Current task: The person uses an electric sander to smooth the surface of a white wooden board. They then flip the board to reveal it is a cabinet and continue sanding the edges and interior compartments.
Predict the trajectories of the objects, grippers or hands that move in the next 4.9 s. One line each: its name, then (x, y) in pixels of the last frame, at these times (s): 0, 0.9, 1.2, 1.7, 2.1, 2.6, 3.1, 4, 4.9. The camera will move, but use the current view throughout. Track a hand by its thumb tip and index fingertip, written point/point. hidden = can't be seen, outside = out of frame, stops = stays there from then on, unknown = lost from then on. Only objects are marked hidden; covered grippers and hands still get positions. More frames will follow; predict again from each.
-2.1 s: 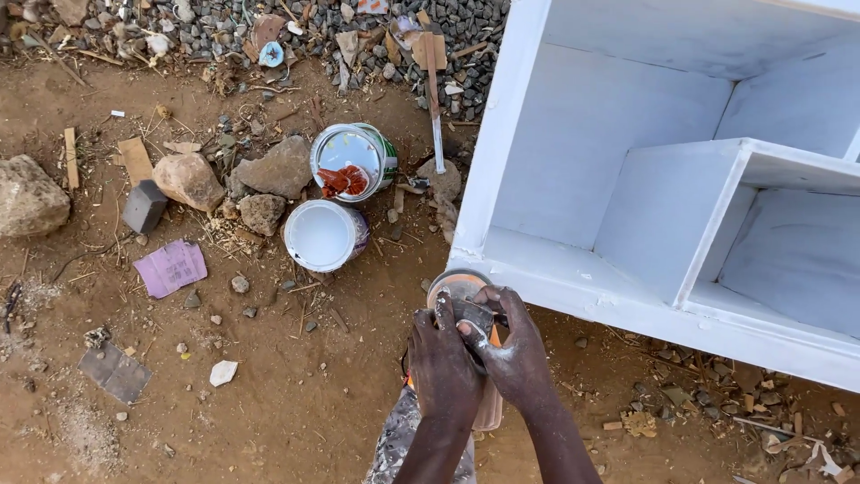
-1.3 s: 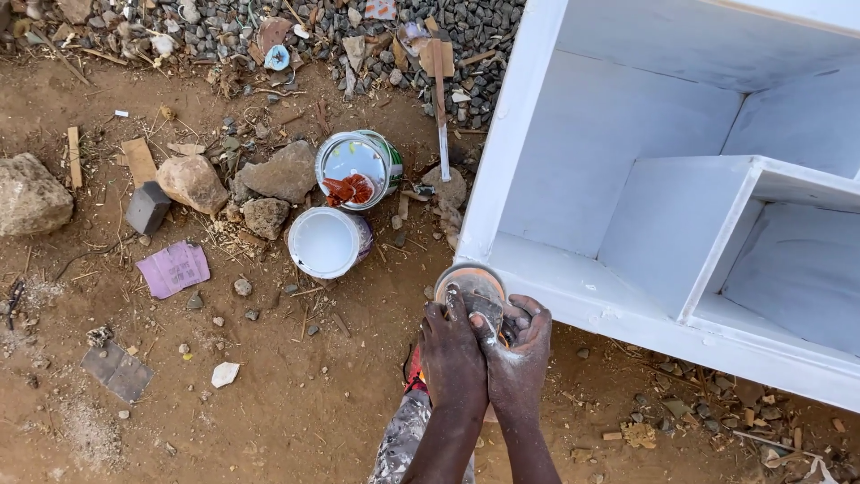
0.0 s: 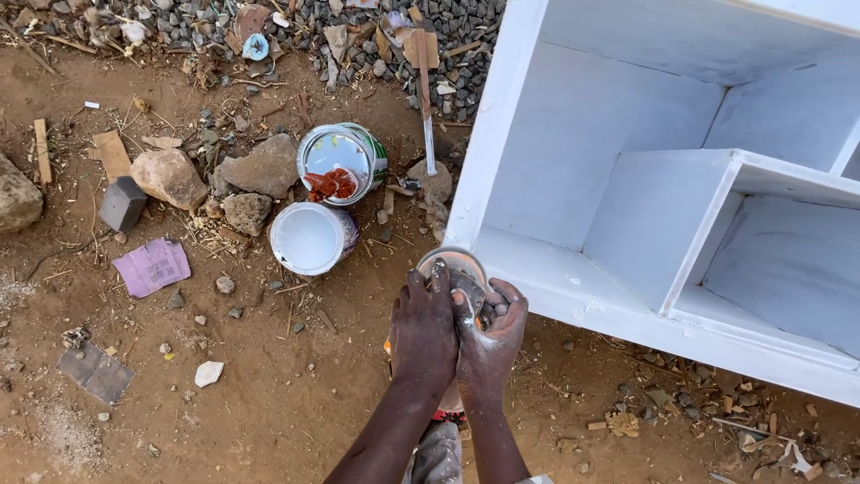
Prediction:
orange and gray electric sander: (453, 313) (443, 308) (448, 303) (446, 296) (445, 297) (456, 279) (448, 321) (454, 320) (444, 309)
left hand: (445, 300)/(440, 266) (442, 298)/(432, 265) (450, 290)/(446, 260) (447, 285)/(436, 249) (441, 288)/(436, 255) (449, 275)/(447, 232) (454, 314)/(439, 284) (453, 303)/(440, 275) (441, 298)/(430, 267)
right hand: (458, 295)/(490, 282) (448, 290)/(463, 270) (450, 279)/(475, 262) (443, 274)/(472, 256) (453, 278)/(473, 262) (462, 260)/(485, 243) (453, 316)/(478, 295) (462, 302)/(482, 286) (452, 296)/(470, 279)

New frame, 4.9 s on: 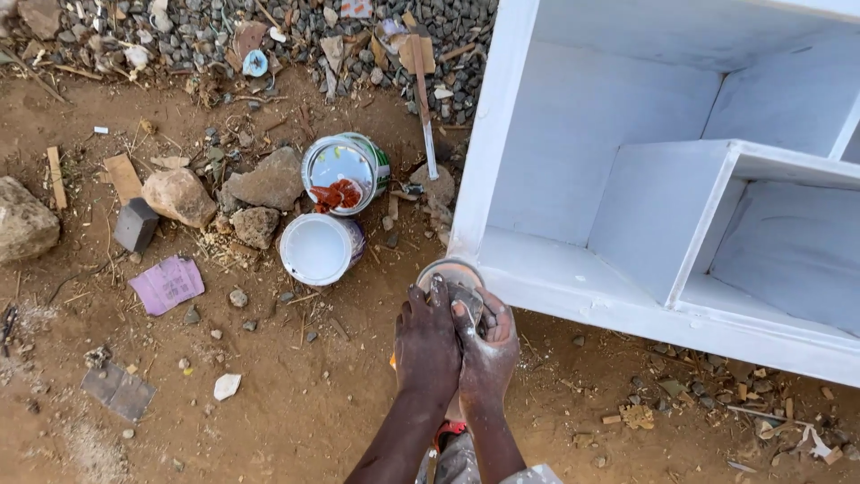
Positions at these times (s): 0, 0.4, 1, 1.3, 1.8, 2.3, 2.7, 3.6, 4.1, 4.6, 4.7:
orange and gray electric sander: (453, 324) (455, 330) (454, 329) (451, 330) (469, 283) (499, 158) (492, 126) (489, 156) (486, 146) (479, 157) (477, 162)
left hand: (449, 313)/(437, 283) (455, 316)/(444, 283) (455, 312)/(441, 283) (450, 314)/(438, 284) (471, 266)/(457, 236) (487, 143)/(463, 115) (483, 122)/(467, 88) (485, 156)/(470, 119) (482, 143)/(463, 105) (478, 155)/(462, 120) (480, 157)/(463, 120)
right hand: (460, 313)/(477, 293) (465, 314)/(482, 295) (463, 314)/(481, 295) (462, 313)/(478, 295) (475, 257)/(497, 244) (502, 115)/(520, 127) (506, 91)/(518, 104) (508, 129)/(518, 138) (503, 115)/(512, 127) (496, 136)/(505, 147) (497, 139)/(506, 149)

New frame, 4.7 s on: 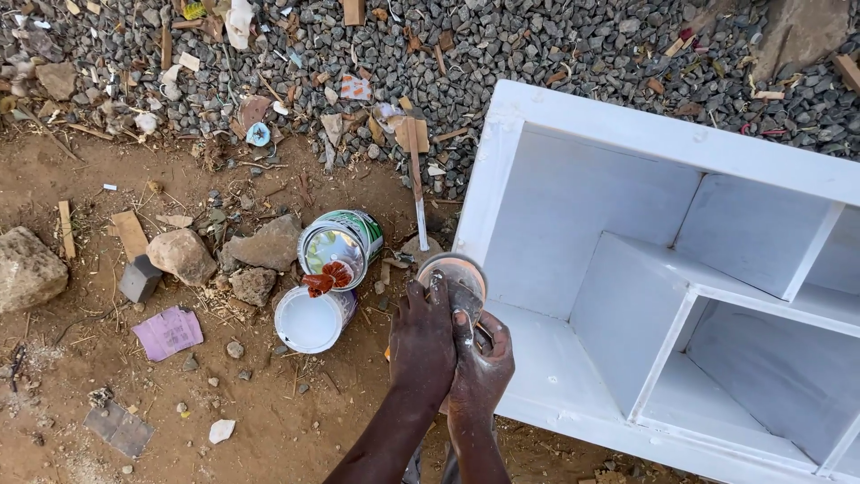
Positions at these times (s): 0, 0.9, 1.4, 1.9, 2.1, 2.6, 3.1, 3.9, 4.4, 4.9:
orange and gray electric sander: (447, 320) (500, 190) (527, 162) (539, 144) (507, 157) (476, 158) (480, 154) (500, 146) (494, 155) (499, 150)
left hand: (452, 307)/(438, 273) (508, 157)/(479, 125) (531, 122)/(501, 91) (530, 105)/(504, 69) (506, 122)/(473, 87) (474, 127)/(453, 86) (486, 122)/(471, 76) (505, 109)/(491, 62) (505, 117)/(492, 68) (504, 111)/(498, 65)
right hand: (462, 315)/(475, 307) (513, 142)/(526, 157) (539, 111)/(551, 128) (550, 89)/(562, 109) (521, 104)/(535, 123) (490, 105)/(508, 123) (502, 103)/(516, 124) (525, 89)/(532, 115) (519, 96)/(526, 121) (528, 90)/(534, 115)

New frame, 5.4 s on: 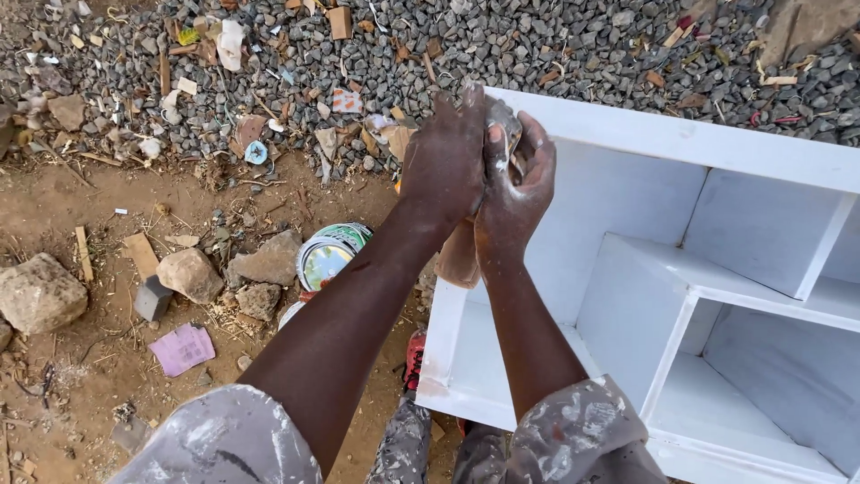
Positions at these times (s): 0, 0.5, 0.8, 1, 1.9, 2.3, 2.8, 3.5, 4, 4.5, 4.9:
orange and gray electric sander: (473, 179) (453, 189) (471, 183) (461, 174) (464, 182) (450, 183) (457, 187) (464, 191) (466, 178) (464, 174) (469, 181)
left hand: (482, 137)/(468, 89) (449, 154)/(452, 100) (473, 149)/(468, 95) (457, 143)/(452, 88) (453, 156)/(460, 101) (435, 161)/(448, 92) (455, 163)/(466, 99) (459, 168)/(471, 102) (453, 160)/(472, 97) (453, 156)/(473, 91) (460, 158)/(469, 99)
right hand: (489, 131)/(516, 119) (466, 143)/(490, 168) (485, 134)/(497, 163) (474, 123)/(488, 149) (468, 135)/(476, 158) (467, 141)/(479, 163) (481, 146)/(486, 169) (486, 153)/(493, 175) (487, 146)/(494, 170) stops

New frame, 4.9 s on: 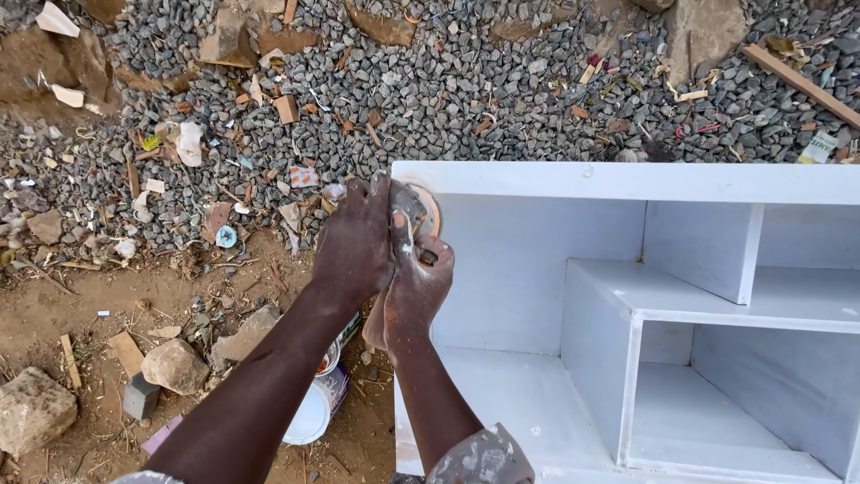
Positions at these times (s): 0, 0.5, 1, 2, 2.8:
orange and gray electric sander: (392, 251) (440, 202) (397, 227) (434, 221) (430, 222)
left hand: (383, 230)/(380, 177) (451, 190)/(414, 125) (398, 204)/(342, 151) (447, 205)/(407, 140) (436, 207)/(388, 145)
right hand: (397, 219)/(412, 236) (474, 198)/(484, 222) (403, 247)/(434, 253) (420, 264)/(445, 275) (425, 273)/(449, 276)

